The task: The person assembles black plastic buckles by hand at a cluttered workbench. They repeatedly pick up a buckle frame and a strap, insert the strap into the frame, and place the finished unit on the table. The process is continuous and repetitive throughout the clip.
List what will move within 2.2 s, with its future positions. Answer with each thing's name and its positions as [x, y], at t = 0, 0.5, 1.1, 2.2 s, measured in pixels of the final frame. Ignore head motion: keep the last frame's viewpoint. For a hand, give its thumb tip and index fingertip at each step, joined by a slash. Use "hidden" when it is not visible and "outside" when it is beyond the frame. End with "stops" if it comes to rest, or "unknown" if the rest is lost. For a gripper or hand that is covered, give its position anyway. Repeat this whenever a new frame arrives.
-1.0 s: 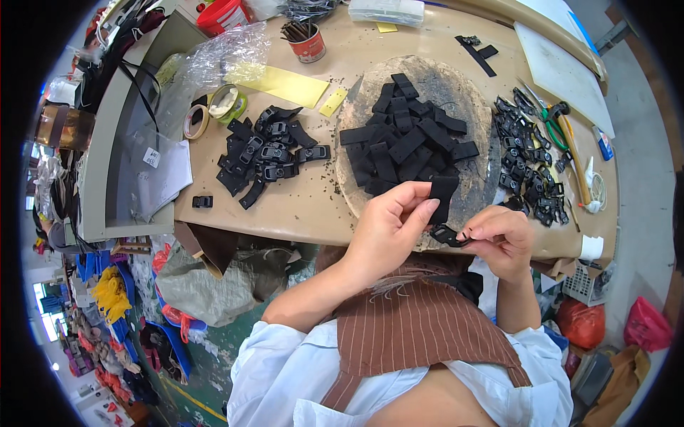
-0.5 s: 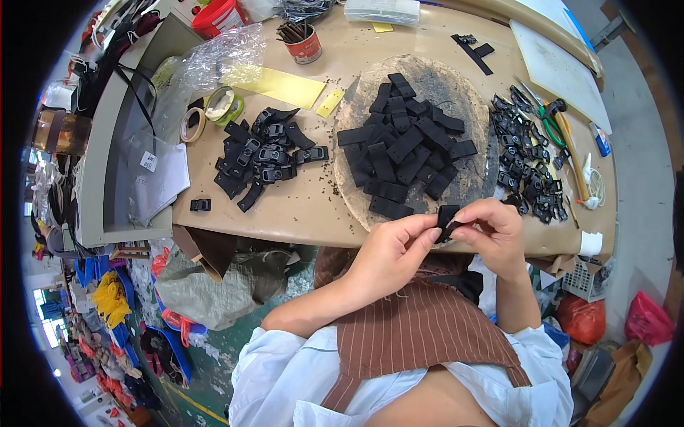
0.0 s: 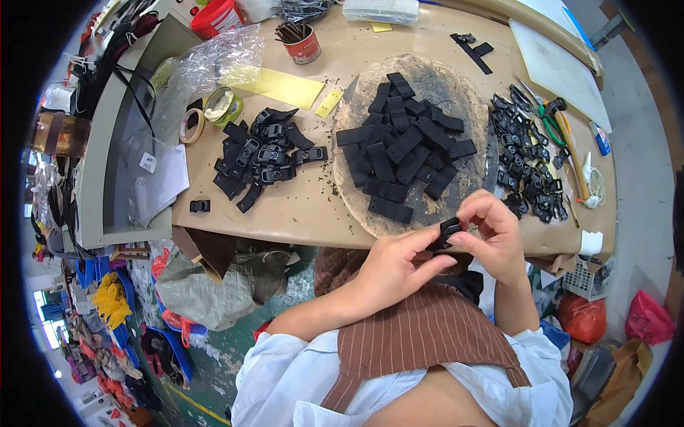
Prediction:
black plastic buckle: [444, 237] [443, 223] [441, 235] hidden
left hand: [443, 256]/[449, 231] [429, 229]/[427, 209] [420, 238]/[423, 222] [422, 220]/[418, 186]
right hand: [453, 237]/[458, 220] [462, 221]/[463, 209] [457, 233]/[458, 222] [481, 199]/[482, 189]

